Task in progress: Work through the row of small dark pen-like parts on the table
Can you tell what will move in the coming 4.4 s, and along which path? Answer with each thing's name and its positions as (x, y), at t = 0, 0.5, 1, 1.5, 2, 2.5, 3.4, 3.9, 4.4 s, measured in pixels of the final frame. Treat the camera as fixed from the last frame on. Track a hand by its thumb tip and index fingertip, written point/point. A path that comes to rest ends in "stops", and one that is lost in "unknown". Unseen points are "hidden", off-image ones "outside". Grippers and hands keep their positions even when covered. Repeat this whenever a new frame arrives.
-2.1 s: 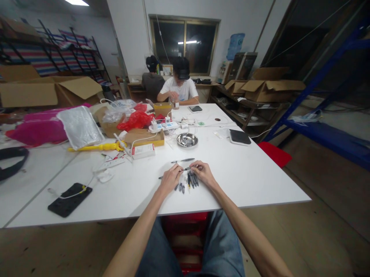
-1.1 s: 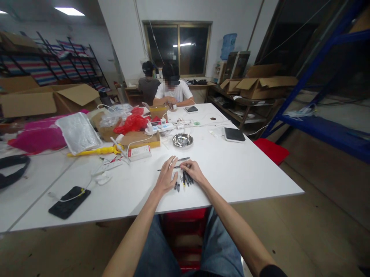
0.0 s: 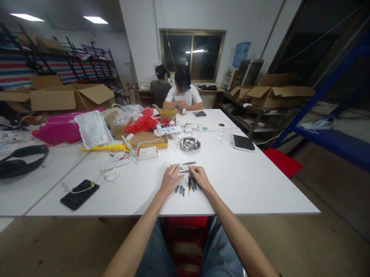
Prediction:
left hand: (183, 174)/(183, 171) (182, 173)/(181, 172) (182, 173)/(182, 173) (179, 171)/(179, 172) (177, 170)/(179, 168) (172, 171)/(176, 165) (176, 179)/(177, 179) stops
right hand: (189, 167)/(191, 176) (190, 166)/(191, 174) (191, 165)/(192, 173) (190, 168)/(190, 170) (194, 167)/(191, 166) (199, 167)/(196, 164) (192, 179)/(191, 172) (195, 176)/(193, 174) (192, 173)/(192, 172)

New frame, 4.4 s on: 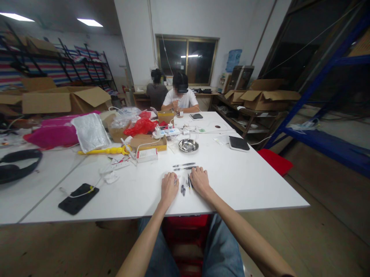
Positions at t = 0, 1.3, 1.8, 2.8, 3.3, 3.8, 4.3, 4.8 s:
clear pen barrel: (176, 181) (178, 173) (178, 173) (180, 173) (177, 173) hidden hidden hidden
left hand: (176, 179)/(177, 179) (178, 173)/(183, 171) (180, 172)/(183, 171) (184, 174)/(185, 173) (181, 172)/(182, 175) stops
right hand: (192, 173)/(192, 173) (196, 163)/(196, 164) (195, 163)/(195, 165) (188, 169)/(189, 175) (195, 166)/(193, 168) (192, 177)/(192, 176) (188, 185)/(188, 180) (188, 185)/(187, 182)

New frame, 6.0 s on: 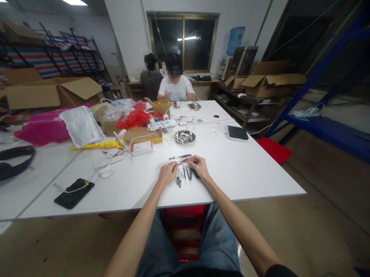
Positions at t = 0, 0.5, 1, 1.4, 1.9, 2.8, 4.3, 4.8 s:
dark pen grip tip: hidden hidden hidden (198, 171) (191, 164) (187, 166) (183, 163) (184, 164)
right hand: (187, 162)/(187, 161) (182, 166)/(184, 168) (192, 157)/(188, 160) (196, 172)/(198, 173) (191, 163)/(189, 162) (190, 165)/(189, 164) (187, 162)/(186, 162) (187, 161)/(187, 167)

